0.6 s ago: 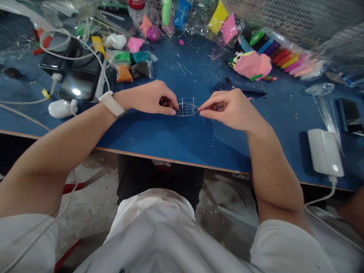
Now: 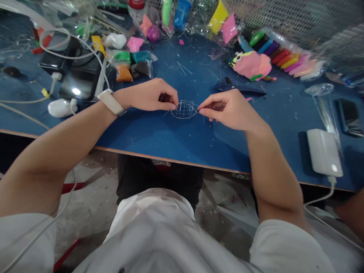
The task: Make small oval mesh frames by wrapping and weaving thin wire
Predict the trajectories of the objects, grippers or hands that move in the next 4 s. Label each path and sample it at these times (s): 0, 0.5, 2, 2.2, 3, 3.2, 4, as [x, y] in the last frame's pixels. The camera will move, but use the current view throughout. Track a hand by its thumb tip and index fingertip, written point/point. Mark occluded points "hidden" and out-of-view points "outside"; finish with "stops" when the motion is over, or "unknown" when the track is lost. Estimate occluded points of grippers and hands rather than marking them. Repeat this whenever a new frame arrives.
dark blue cutting pliers: [236, 88] [236, 88] [233, 71] [233, 62] [209, 72] [211, 69] [207, 73]
thin wire strand: hidden [196, 110] [178, 44] [179, 37] [181, 36] [183, 37] [187, 55]
left hand: [176, 109]/[174, 111] [178, 111]/[171, 113] [168, 37]/[165, 57] [168, 39]/[165, 54] [167, 39]/[165, 55] [169, 45]/[164, 57] [180, 63]/[171, 68]
right hand: [195, 113]/[198, 113] [200, 117]/[207, 118] [229, 84]/[235, 60] [239, 71]/[225, 56] [212, 81]/[197, 93] [214, 81]/[197, 90] [212, 82]/[196, 94]

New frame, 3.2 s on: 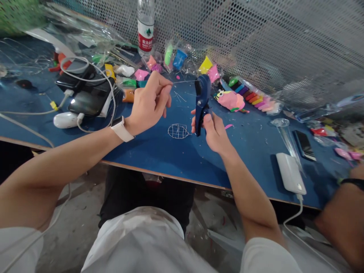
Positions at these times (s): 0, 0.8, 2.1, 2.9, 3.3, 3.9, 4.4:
dark blue cutting pliers: [201, 103] [199, 106] [204, 107] [200, 114] [201, 115] [207, 119] [207, 119]
thin wire strand: [183, 82] [184, 92] [187, 102] hidden hidden hidden hidden
left hand: [172, 86]/[167, 91] [179, 97]/[171, 99] [178, 109]/[184, 111] [181, 110]/[184, 97] [184, 113]/[184, 108] [186, 117]/[181, 112] [185, 116]/[181, 112]
right hand: [203, 112]/[190, 115] [202, 113]/[189, 119] [201, 116]/[192, 113] [200, 119]/[196, 130] [199, 120]/[195, 130] [199, 122]/[201, 135] [198, 123]/[198, 133]

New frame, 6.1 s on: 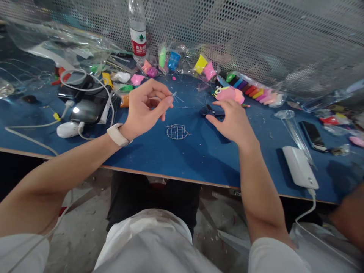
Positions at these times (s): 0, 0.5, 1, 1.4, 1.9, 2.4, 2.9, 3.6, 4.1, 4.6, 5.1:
thin wire strand: [174, 95] [188, 123] [191, 123] [188, 121] [189, 122] [188, 123] [187, 123] [189, 125] [185, 118] [185, 119] [190, 115]
left hand: [175, 99]/[169, 98] [191, 129]/[185, 127] [185, 125]/[186, 123] [185, 123]/[185, 118] [186, 126]/[186, 120] [186, 127]/[186, 121] [186, 128]/[187, 122] [186, 130]/[187, 123] [185, 122]/[183, 117] [184, 122]/[182, 116] [189, 126]/[184, 117]
right hand: [205, 114]/[209, 104] [183, 128]/[186, 127] [194, 125]/[195, 131] [187, 124]/[190, 130] [189, 123]/[192, 129] [189, 125]/[190, 130] [182, 128]/[185, 127] [190, 122]/[190, 125] [176, 174]/[178, 177] [171, 165]/[170, 170] [197, 114]/[192, 115]

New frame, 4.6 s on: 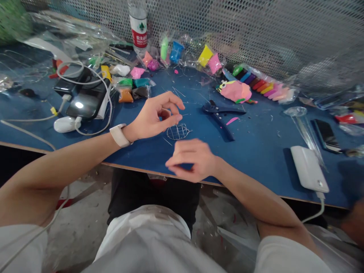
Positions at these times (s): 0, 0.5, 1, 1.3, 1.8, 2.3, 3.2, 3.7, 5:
thin wire strand: [185, 114] [190, 111] [190, 93] [189, 101] [189, 114] [190, 127] [190, 126] [180, 128] [181, 125]
left hand: [184, 118]/[182, 112] [189, 123]/[184, 113] [182, 105]/[181, 109] [185, 110]/[181, 112] [187, 119]/[182, 121] [187, 132]/[186, 130] [172, 132]/[170, 134] [175, 130]/[173, 133] [171, 133]/[170, 132]
right hand: [169, 163]/[168, 169] [198, 110]/[193, 111] [195, 107]/[195, 109] [190, 125]/[192, 120] [193, 131]/[191, 132] [195, 126]/[193, 133] [198, 130]/[200, 134] [182, 131]/[184, 135] [192, 135]/[185, 132]

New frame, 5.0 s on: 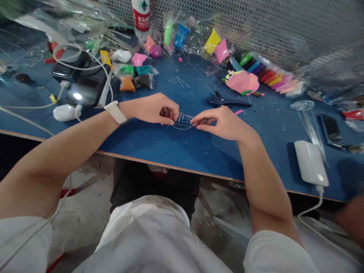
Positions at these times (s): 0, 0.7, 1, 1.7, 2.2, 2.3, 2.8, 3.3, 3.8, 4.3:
oval wire mesh frame: [183, 121] [183, 119] [183, 119] [184, 118] [187, 110] [187, 108] [189, 104] [189, 102] stops
left hand: [174, 124]/[173, 123] [171, 126]/[171, 122] [171, 124]/[171, 123] [175, 122]/[177, 119] [186, 118]/[186, 111] [189, 113]/[186, 111] [192, 112]/[187, 107] [191, 113]/[186, 104] stops
right hand: [196, 127]/[189, 124] [193, 127]/[189, 123] [193, 127]/[190, 125] [193, 124]/[191, 126] [191, 118]/[192, 121] [192, 116]/[192, 118] [195, 105]/[195, 109] [199, 102]/[198, 107] stops

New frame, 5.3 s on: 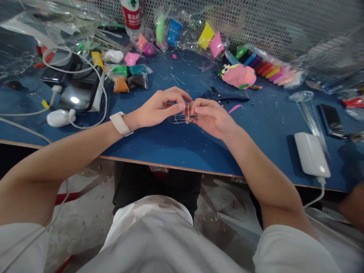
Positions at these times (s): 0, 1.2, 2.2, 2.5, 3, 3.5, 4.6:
oval wire mesh frame: [182, 114] [188, 95] [181, 111] [179, 111] [181, 118] [180, 120] [179, 116]
left hand: [192, 107]/[183, 115] [183, 107]/[179, 110] [185, 112]/[188, 103] [189, 111]/[184, 109] [186, 123]/[185, 115] [192, 129]/[187, 116] [188, 121]/[183, 117]
right hand: [191, 109]/[194, 113] [198, 95]/[200, 94] [193, 97]/[195, 89] [189, 101]/[193, 94] [189, 106]/[190, 99] [188, 101]/[193, 99] [184, 100]/[191, 105]

